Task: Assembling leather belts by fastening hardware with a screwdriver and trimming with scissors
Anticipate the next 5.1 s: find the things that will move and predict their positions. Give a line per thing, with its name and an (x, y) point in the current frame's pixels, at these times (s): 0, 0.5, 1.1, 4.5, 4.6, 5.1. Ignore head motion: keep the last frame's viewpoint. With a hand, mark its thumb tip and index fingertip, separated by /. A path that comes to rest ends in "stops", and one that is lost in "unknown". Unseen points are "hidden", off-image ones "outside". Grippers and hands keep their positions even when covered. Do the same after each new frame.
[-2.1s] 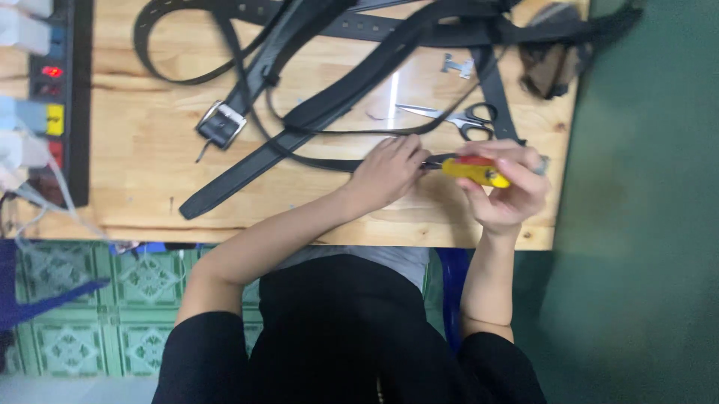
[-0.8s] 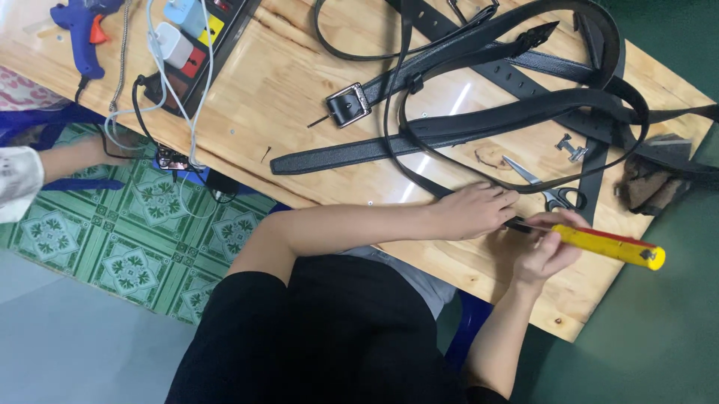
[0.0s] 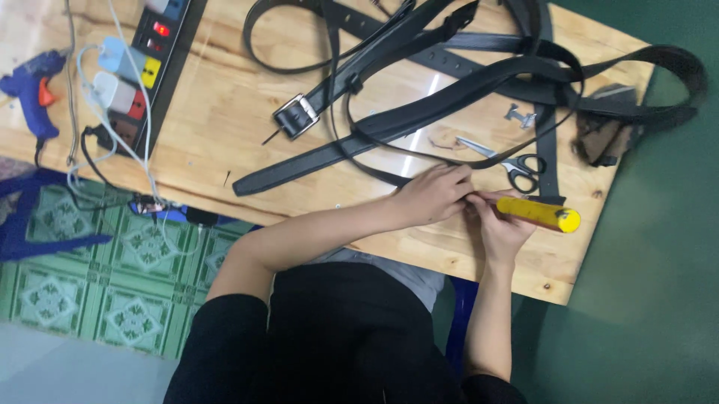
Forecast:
yellow and red screwdriver: (524, 210) (517, 195) (412, 242) (577, 242) (590, 248) (631, 227)
narrow black leather belt strap: (359, 165) (348, 159) stops
left hand: (463, 204)/(468, 192) (467, 205)/(469, 193) (468, 205)/(468, 197) (460, 192)/(459, 195) (474, 179)/(474, 180) (486, 184)/(482, 184)
right hand: (467, 194)/(481, 196) (495, 199)/(492, 201) (481, 210)/(473, 210) (556, 243)/(573, 234) (556, 243)/(565, 239) (595, 231)/(580, 205)

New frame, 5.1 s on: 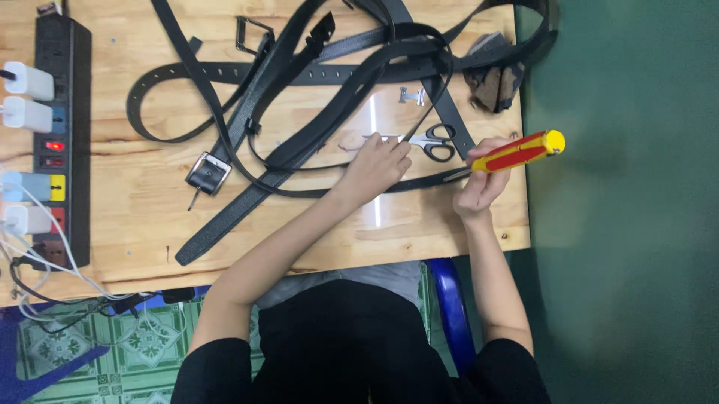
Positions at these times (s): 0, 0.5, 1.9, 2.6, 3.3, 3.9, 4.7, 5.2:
yellow and red screwdriver: (506, 156) (504, 104) (474, 102) (467, 115) (478, 118) (474, 142) (447, 158) (441, 165)
left hand: (405, 162)/(402, 163) (405, 162)/(401, 162) (402, 140)/(403, 139) (399, 144)/(400, 141) (394, 165)/(390, 160) (392, 186)/(392, 187) (398, 177)/(392, 179) (396, 177)/(394, 177)
right hand: (484, 171)/(472, 152) (486, 117)/(472, 97) (458, 112)/(447, 105) (429, 121)/(439, 116) (438, 128)/(449, 118) (436, 152)/(445, 141) (411, 167)/(420, 154) (406, 170)/(413, 163)

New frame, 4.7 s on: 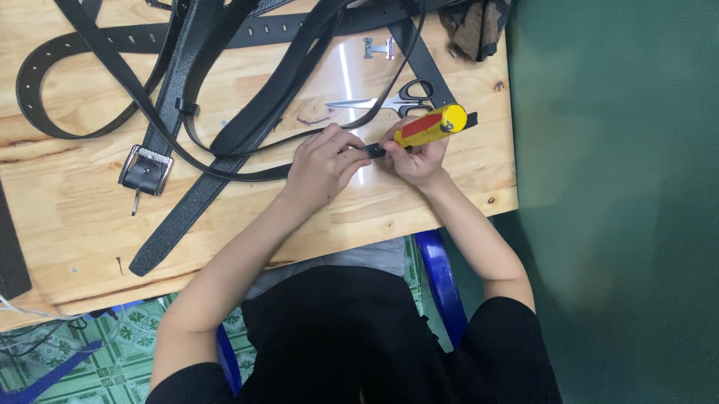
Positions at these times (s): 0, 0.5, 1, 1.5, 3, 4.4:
yellow and red screwdriver: (425, 129) (419, 138) (415, 147) (385, 173) (378, 170) (402, 156)
narrow black leather belt strap: (225, 175) (225, 175) (226, 179) (220, 186) (211, 186) (209, 185)
left hand: (370, 156)/(363, 159) (368, 156)/(365, 156) (374, 154)/(377, 152) (376, 157)/(376, 152) (358, 169)/(351, 155) (355, 168)/(348, 156)
right hand: (384, 143)/(393, 127) (379, 147)/(386, 139) (379, 149)/(388, 142) (392, 167)/(374, 156) (403, 178)/(392, 166) (406, 174)/(436, 147)

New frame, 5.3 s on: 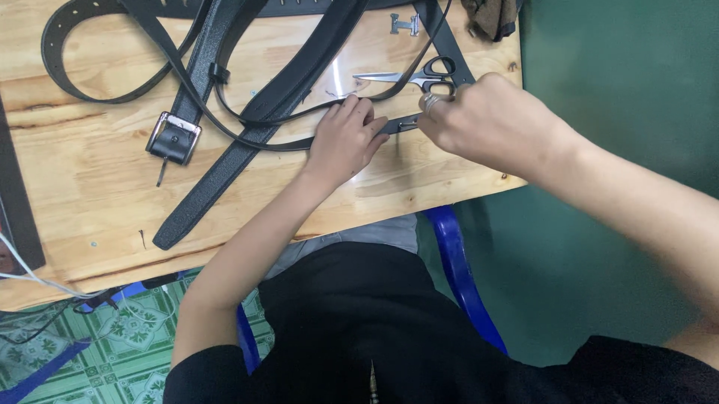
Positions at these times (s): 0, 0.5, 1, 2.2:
yellow and red screwdriver: (420, 122) (428, 111) (417, 117) (466, 61)
left hand: (388, 134)/(378, 125) (385, 133)/(375, 122) (382, 135)/(379, 119) (385, 118)/(377, 111)
right hand: (472, 108)/(455, 119) (432, 122)/(457, 107) (455, 111)/(462, 123) (470, 80)/(482, 58)

